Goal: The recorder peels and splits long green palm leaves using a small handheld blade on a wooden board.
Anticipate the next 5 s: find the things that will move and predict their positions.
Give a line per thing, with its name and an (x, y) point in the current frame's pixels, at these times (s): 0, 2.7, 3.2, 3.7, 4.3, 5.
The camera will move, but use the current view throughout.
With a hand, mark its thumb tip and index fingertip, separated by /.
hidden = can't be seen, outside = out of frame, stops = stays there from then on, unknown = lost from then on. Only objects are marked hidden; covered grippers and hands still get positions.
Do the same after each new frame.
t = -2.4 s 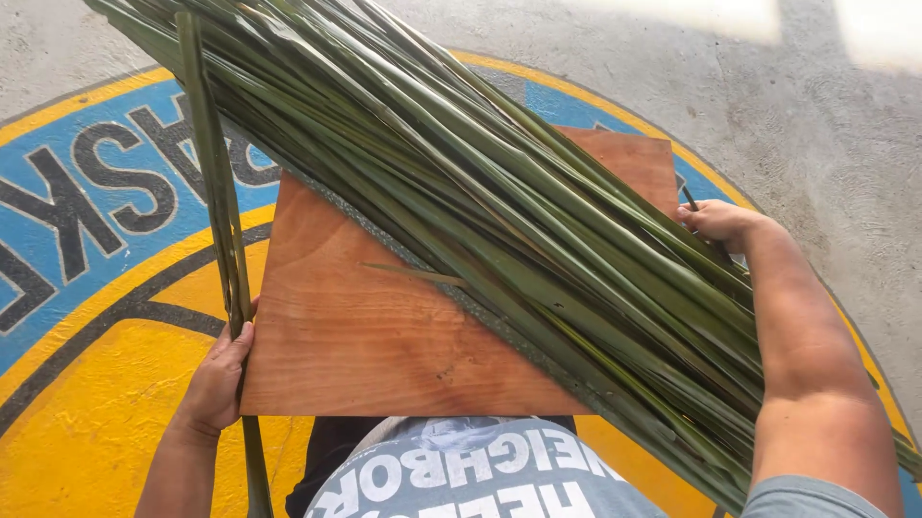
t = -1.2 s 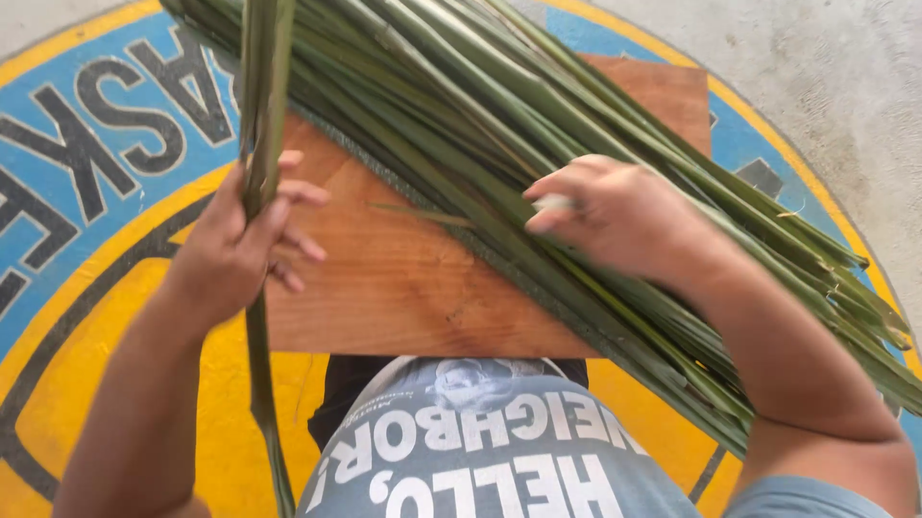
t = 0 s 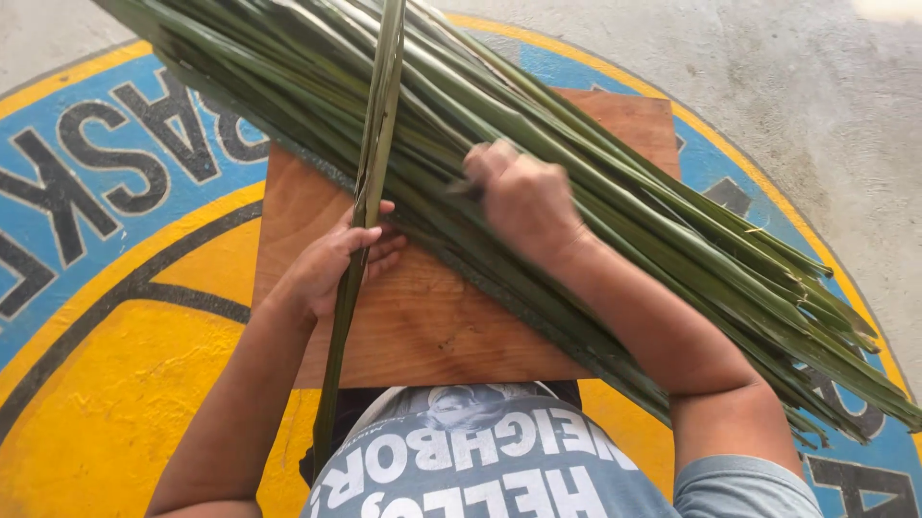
long green palm leaf: (366, 209) hidden hidden (265, 175) (338, 203) (316, 219)
small black blade: (465, 187) hidden hidden hidden (373, 227) (359, 235)

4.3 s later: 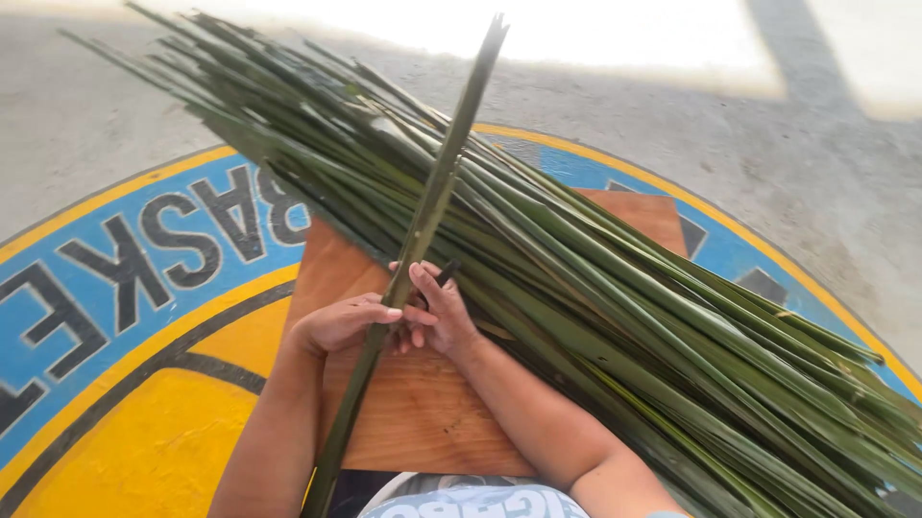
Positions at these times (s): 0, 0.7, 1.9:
long green palm leaf: (411, 259) (388, 272) (393, 314)
left hand: (394, 308)/(430, 323) (387, 215)/(404, 191) (405, 287)/(435, 272)
right hand: (420, 269)/(394, 269) (401, 281)/(391, 303) (416, 267)/(414, 258)

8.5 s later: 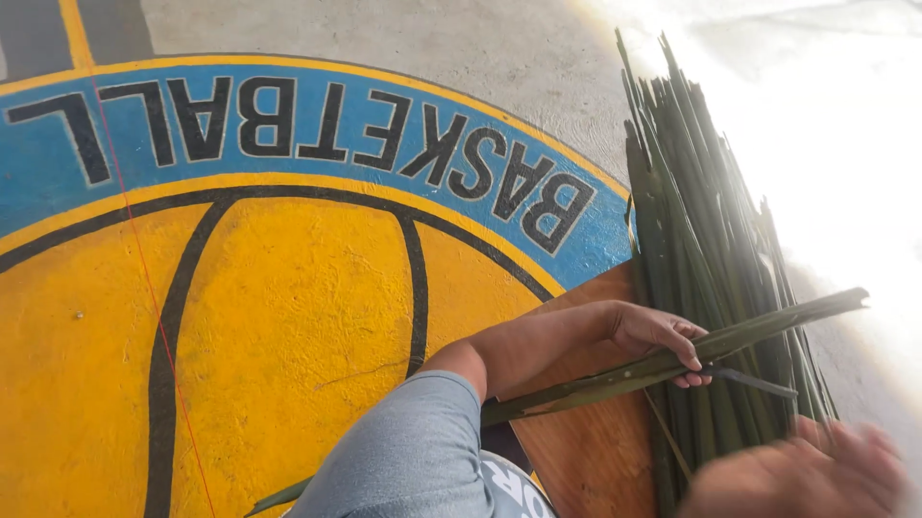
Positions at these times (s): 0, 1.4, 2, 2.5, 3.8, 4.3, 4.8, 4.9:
long green palm leaf: (634, 374) (612, 389) (618, 384) (622, 391) (645, 422) (655, 427) stops
small black blade: (742, 378) (684, 394) (681, 383) (705, 416) (738, 458) (774, 473) (784, 480) (774, 474)
left hand: (698, 365)/(715, 366) (663, 385)/(676, 385) (664, 378)/(679, 377) (665, 392)/(692, 397) (690, 407)/(722, 408) (699, 443)/(739, 424) (718, 430)/(771, 403) (709, 432)/(771, 415)
right hand: (767, 420)/(813, 424) (622, 477)/(637, 469) (663, 436)/(676, 434) (697, 417)/(714, 393) (716, 425)/(719, 428) (746, 430)/(767, 433) (764, 441)/(775, 433) (755, 437)/(769, 422)

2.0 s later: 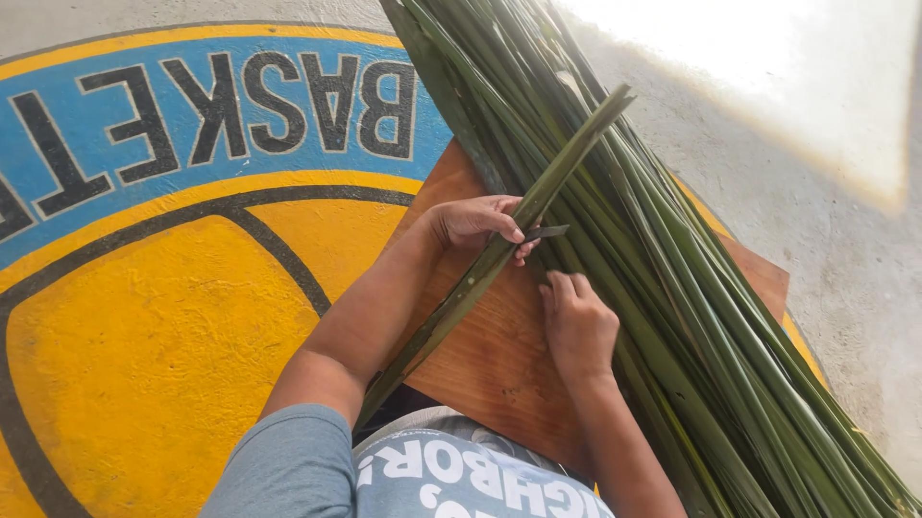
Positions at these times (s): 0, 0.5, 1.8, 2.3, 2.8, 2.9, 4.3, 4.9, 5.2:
long green palm leaf: (487, 266) (493, 271) (518, 292) (528, 291) (525, 288) (524, 288) (504, 267) (476, 236) (474, 237)
small black blade: (536, 233) (566, 251) (602, 274) (631, 269) (640, 270) (632, 270) (636, 256) (546, 282) (559, 276)
thin palm leaf strip: hidden hidden hidden hidden hidden hidden (510, 324) (505, 273) (513, 277)
left hand: (520, 239)/(533, 228) (526, 250)/(551, 239) (545, 258)/(573, 239) (565, 285)/(591, 245) (573, 265)/(604, 214) (568, 271)/(608, 224) (547, 231)/(569, 195) (519, 166)/(526, 137) (524, 164)/(539, 134)
right hand: (544, 287)/(553, 279) (559, 258)/(564, 227) (574, 257)/(579, 256) (597, 248)/(615, 237) (613, 248)/(621, 234) (605, 250)/(613, 226) (645, 243)/(620, 216) (578, 248)/(526, 229) (564, 250)/(543, 230)

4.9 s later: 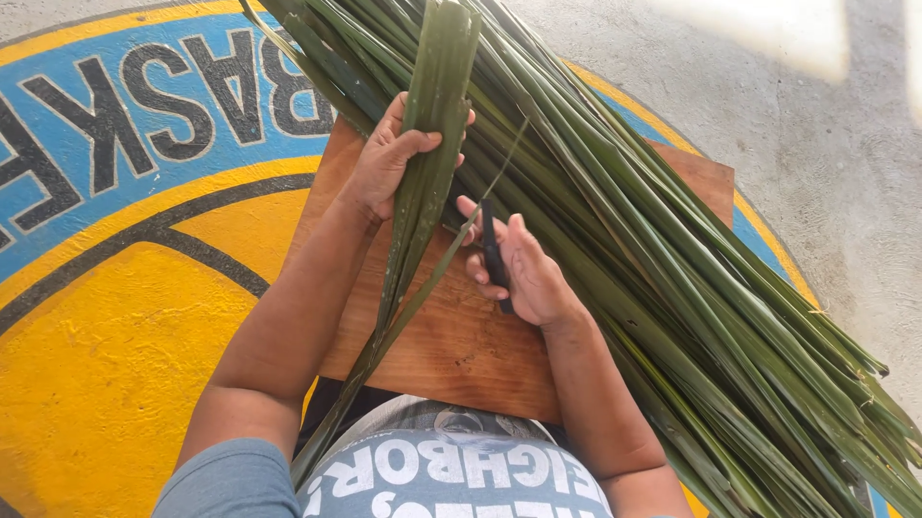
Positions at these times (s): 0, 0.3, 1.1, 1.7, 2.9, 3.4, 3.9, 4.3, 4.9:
long green palm leaf: (412, 223) (408, 225) (390, 213) (393, 223) (447, 209) (446, 215) (454, 219) (475, 218) (491, 217)
small black blade: (494, 256) (506, 247) (495, 271) (393, 355) (541, 227) (520, 216) (497, 200) (540, 196) (556, 209)
thin palm leaf strip: (449, 256) (459, 258) (498, 288) (525, 395) (601, 236) (580, 242) (566, 267) (571, 287) (616, 266)
left hand: (440, 139)/(441, 105) (442, 136)/(453, 99) (417, 115)/(427, 73) (435, 126)/(447, 85) (493, 171)/(509, 158) (487, 171)/(503, 151) (491, 188)/(510, 149) (494, 221)/(519, 178) (515, 203)/(533, 167)
right hand: (518, 216)/(464, 204) (505, 220)/(482, 202) (475, 295)/(460, 286) (405, 391)/(392, 344) (587, 187)/(518, 168) (536, 199)/(513, 172) (505, 208)/(502, 170) (537, 198)/(544, 161) (574, 195)/(553, 150)

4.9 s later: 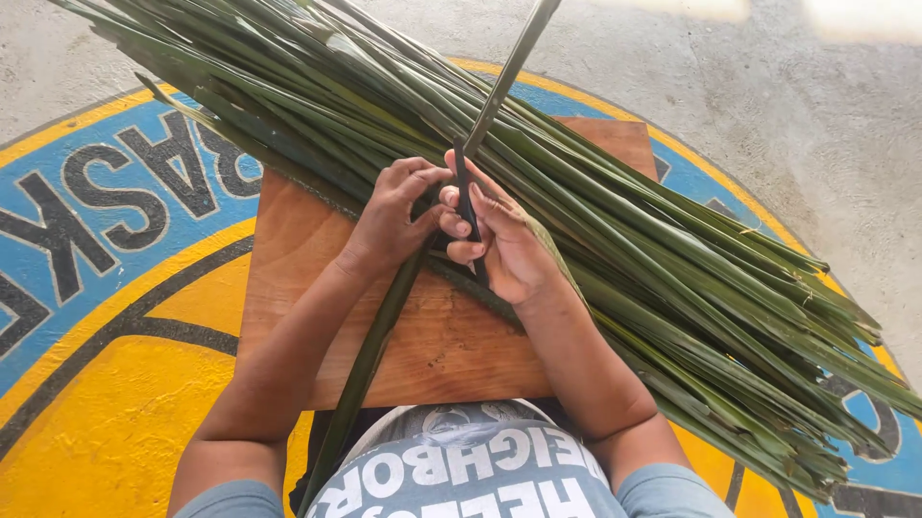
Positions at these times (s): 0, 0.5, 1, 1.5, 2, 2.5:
small black blade: (470, 213) (259, 307) (349, 381) (418, 304) (425, 308) (468, 277)
thin palm leaf strip: (550, 248) (379, 276) (269, 311) (190, 337) (225, 378) (249, 468)
left hand: (440, 213)/(445, 175) (434, 189)/(439, 184) (25, 129)/(57, 121) (215, 346)/(208, 348) (234, 391)/(220, 393) (65, 310)/(27, 283)
right hand: (479, 196)/(451, 157) (259, 278)/(216, 264) (345, 366)/(290, 331) (421, 284)/(400, 279) (429, 286)/(411, 284) (476, 263)/(452, 254)

